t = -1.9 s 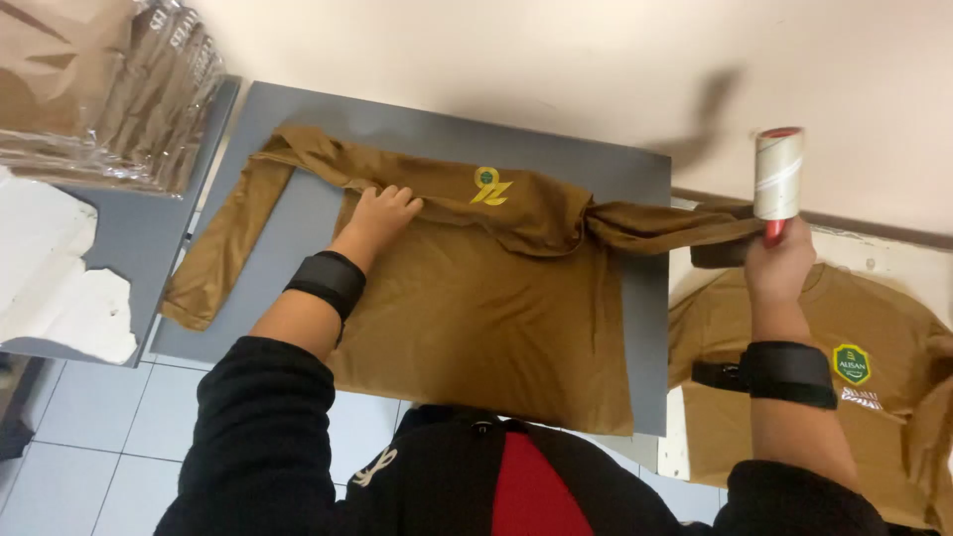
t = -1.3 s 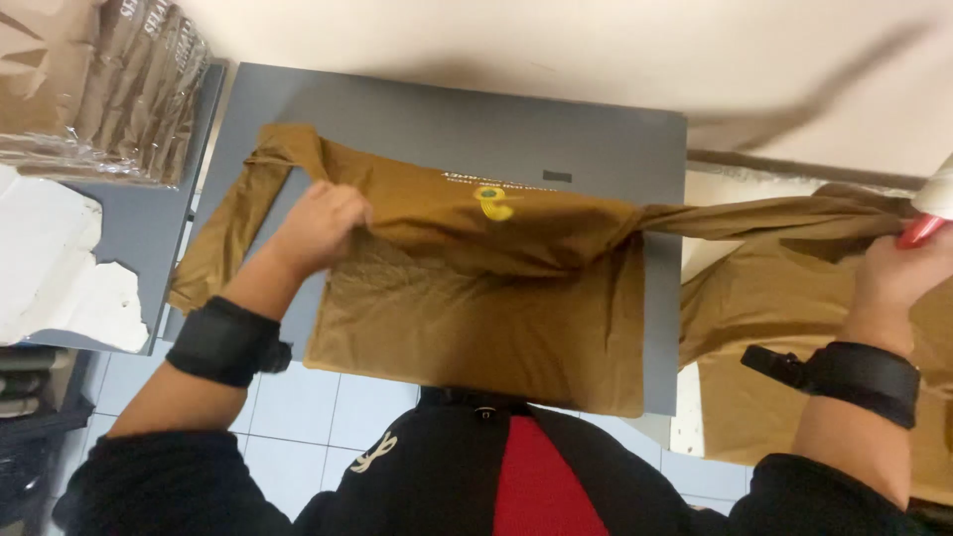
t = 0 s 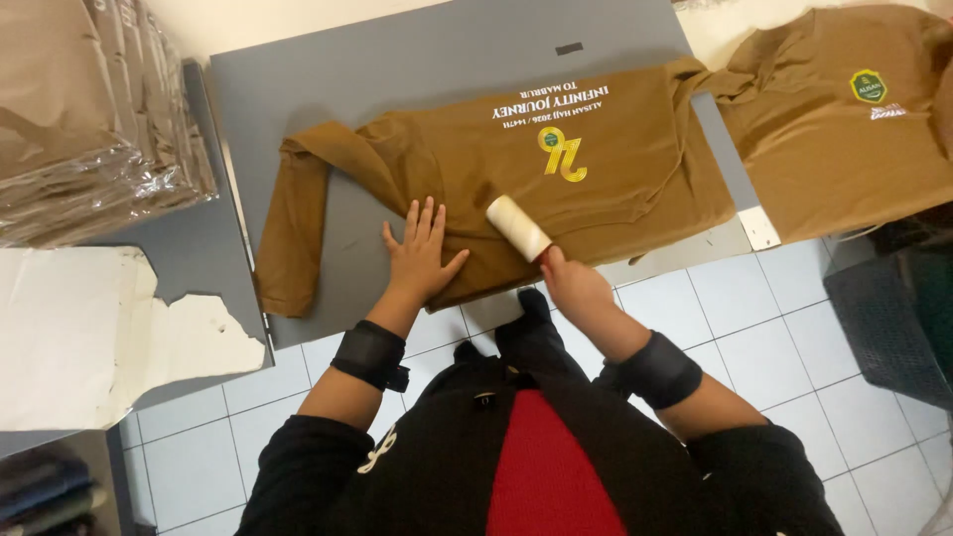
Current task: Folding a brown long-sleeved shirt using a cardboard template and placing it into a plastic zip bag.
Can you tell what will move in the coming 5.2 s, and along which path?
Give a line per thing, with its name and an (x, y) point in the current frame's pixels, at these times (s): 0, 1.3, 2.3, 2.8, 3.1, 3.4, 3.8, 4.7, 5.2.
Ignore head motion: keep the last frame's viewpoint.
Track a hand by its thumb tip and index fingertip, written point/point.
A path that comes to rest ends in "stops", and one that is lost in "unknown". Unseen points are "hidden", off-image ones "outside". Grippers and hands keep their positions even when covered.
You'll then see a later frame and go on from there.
brown long-sleeved shirt: (536, 179) (536, 179) (536, 179) (536, 179) (536, 179) (536, 179) (536, 179) (558, 178) (608, 169)
lint roller with red handle: (536, 246) (497, 203) (597, 126) (656, 210) (770, 121) (768, 56) (759, 59) (759, 29) (759, 29)
left hand: (465, 252)/(439, 207) (467, 253)/(436, 207) (462, 251)/(428, 208) (466, 257)/(438, 213) (464, 259)/(438, 214) (465, 265)/(442, 218) (468, 269)/(446, 224) (401, 129)/(390, 124) unknown
right hand: (551, 263)/(564, 259) (514, 217)/(529, 212) (599, 143)/(612, 145) (662, 233)/(674, 224) (765, 140)/(785, 139) (767, 78)/(783, 70) (764, 41)/(776, 29) (811, 87)/(813, 79) unknown

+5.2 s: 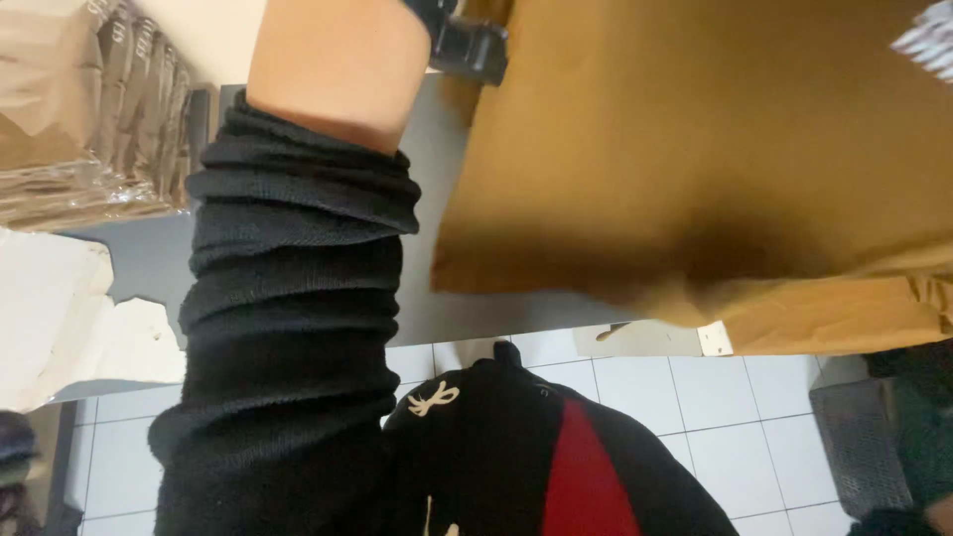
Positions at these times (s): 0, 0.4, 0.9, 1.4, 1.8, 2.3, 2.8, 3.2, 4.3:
brown long-sleeved shirt: (556, 217) (603, 218) (484, 193) (487, 177) (487, 189) (482, 189) (492, 206) (499, 201) (513, 166)
lint roller with red handle: (732, 104) (732, 104) (732, 104) (732, 104) (732, 104) (732, 104) (732, 104) (732, 104) (511, 237)

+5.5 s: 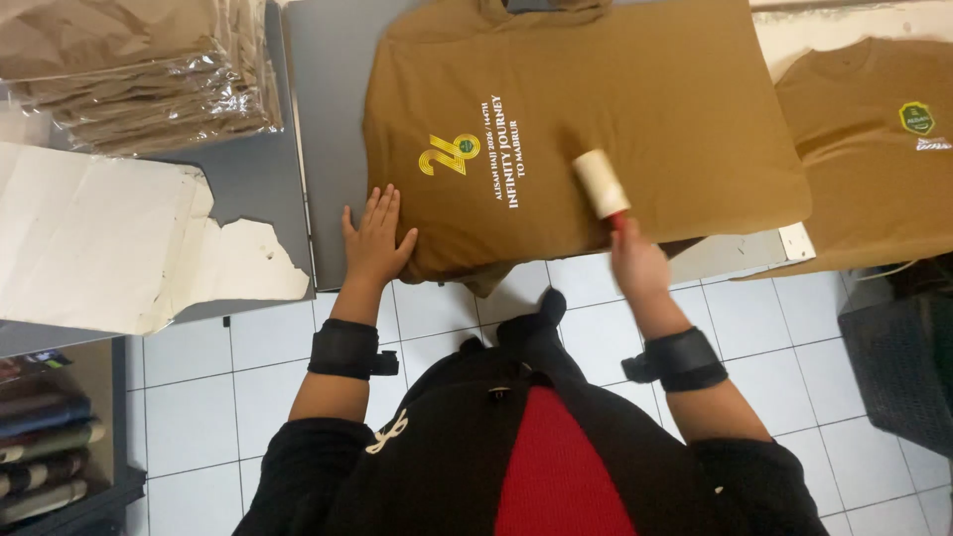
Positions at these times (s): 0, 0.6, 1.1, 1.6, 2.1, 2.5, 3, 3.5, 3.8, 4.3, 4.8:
lint roller with red handle: (612, 205) (485, 239) (721, 168) (718, 153) (566, 168) (681, 132) (433, 179) (661, 91) (499, 93) (614, 38) (870, 5)
left hand: (412, 232)/(394, 191) (416, 228)/(397, 185) (416, 227)/(397, 185) (411, 222)/(392, 181) (412, 220)/(392, 179) (409, 225)/(390, 184) (408, 225)/(387, 183) (405, 231)/(385, 192) (405, 229)/(385, 189) (407, 228)/(388, 185) (410, 214)/(394, 171)
right hand: (615, 236)/(630, 227) (509, 261)/(520, 242) (701, 196)/(721, 197) (692, 207)/(709, 205) (556, 220)/(566, 210) (665, 169)/(670, 171) (472, 199)/(480, 195) (636, 111)/(645, 111) (532, 134)/(539, 135) (623, 90)/(630, 87) (805, 58)/(821, 54)

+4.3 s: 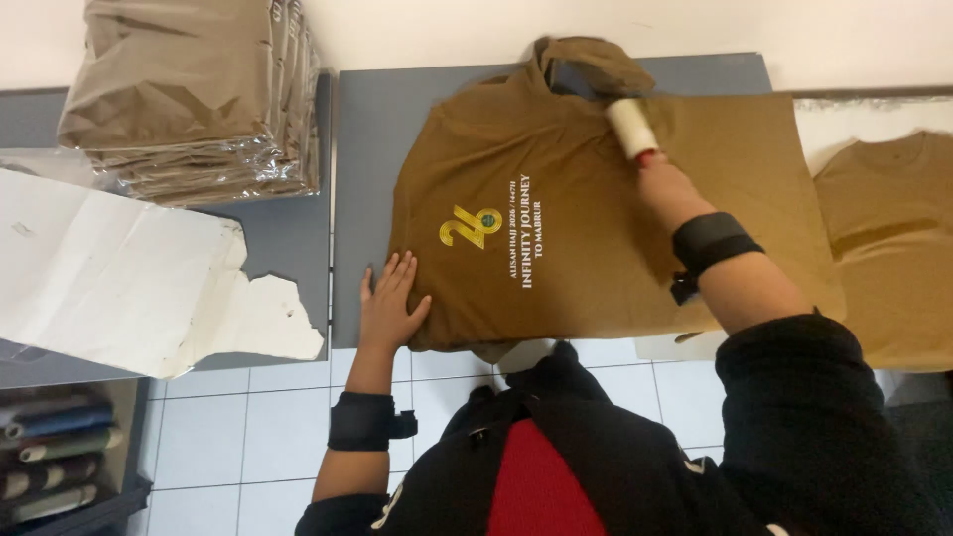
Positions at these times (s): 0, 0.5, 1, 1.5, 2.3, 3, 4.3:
brown long-sleeved shirt: (603, 220) (603, 220) (603, 220) (597, 211) (594, 240) (581, 197) (588, 131)
lint roller with red handle: (640, 144) (907, 119) (929, 97) (933, 106) stops
white cardboard template: (137, 275) (137, 275) (137, 275) (137, 275) (137, 275) (137, 275) (192, 239)
left hand: (427, 299)/(412, 257) (431, 284)/(419, 242) (423, 289)/(408, 248) (421, 296)/(401, 257) (442, 136)/(419, 135) (423, 84)/(389, 40) (334, 315)/(339, 284)
right hand: (648, 171)/(655, 168) (833, 149)/(849, 145) (870, 123)/(889, 103) (754, 258)/(738, 221) (746, 162)/(750, 134) (720, 117)/(755, 67) unknown

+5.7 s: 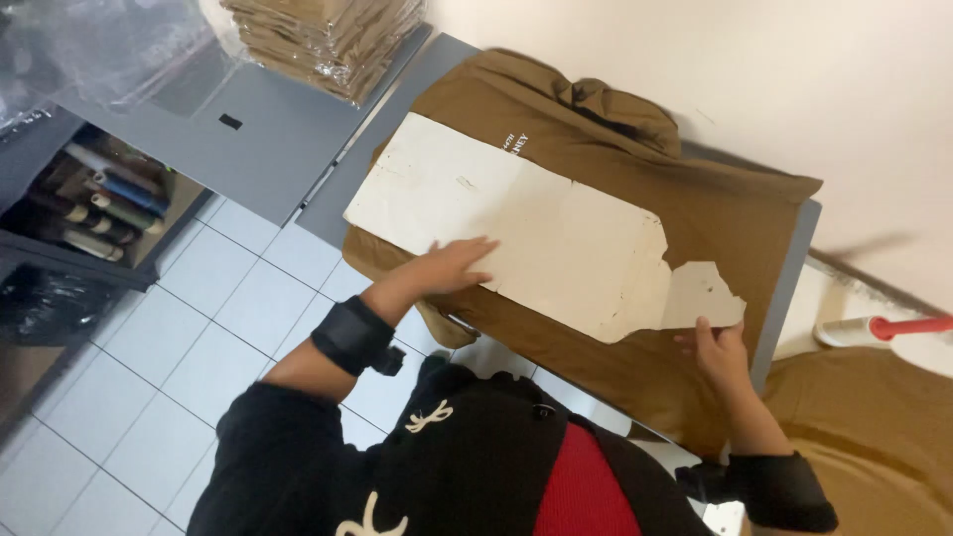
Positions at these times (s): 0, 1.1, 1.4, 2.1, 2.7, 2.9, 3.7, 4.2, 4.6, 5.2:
brown long-sleeved shirt: (625, 194) (625, 194) (625, 194) (625, 194) (625, 194) (625, 194) (528, 290) (540, 277) (549, 293) (572, 243)
white cardboard template: (529, 238) (566, 246) (552, 237) (543, 223) (546, 224) (558, 230) (560, 209) stops
left hand: (489, 279)/(498, 242) (416, 251)/(423, 224) (393, 255)/(394, 206) (385, 238)/(376, 197) (391, 241)/(383, 199) (392, 244)/(387, 202) (375, 284)/(351, 258) (391, 355)/(382, 345) (337, 271)/(351, 279) (423, 11)/(456, 27)
right hand: (700, 317)/(717, 300) (567, 297)/(591, 250) (504, 268)/(512, 217) (507, 263)/(500, 206) (512, 265)/(502, 206) (517, 266)/(503, 207) (675, 412)/(723, 403) (709, 415)/(721, 425) (759, 402)/(766, 396) (787, 300)/(790, 291)

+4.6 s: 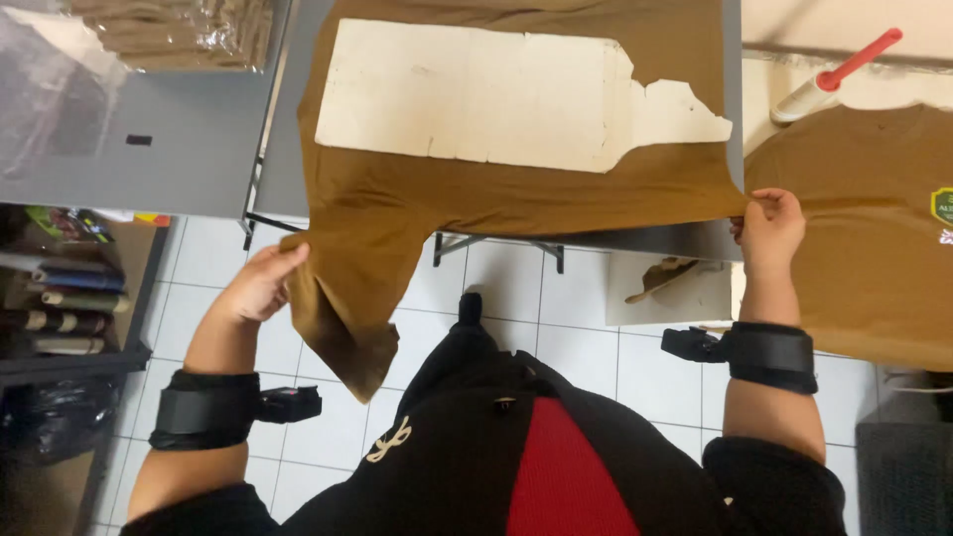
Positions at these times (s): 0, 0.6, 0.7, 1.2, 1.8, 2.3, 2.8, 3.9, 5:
brown long-sleeved shirt: (514, 179) (531, 153) (528, 166) (535, 166) (538, 205) (532, 203) (530, 204) (505, 155) (523, 130)
white cardboard template: (506, 97) (506, 97) (506, 97) (506, 97) (527, 125) (510, 128) stops
left hand: (306, 249)/(325, 253) outside outside (399, 194)/(402, 157) (348, 214)/(327, 172) (320, 157)/(312, 156) (331, 158)/(317, 142) (305, 164)/(299, 129) (317, 167)/(306, 153)
right hand: (755, 202)/(760, 193) (750, 94)/(750, 84) (726, 114)/(742, 103) (642, 205)/(652, 169) (695, 224)/(707, 195) (710, 196)/(719, 197) (606, 152)/(608, 132) (463, 135)/(481, 119) (589, 190)/(590, 174)

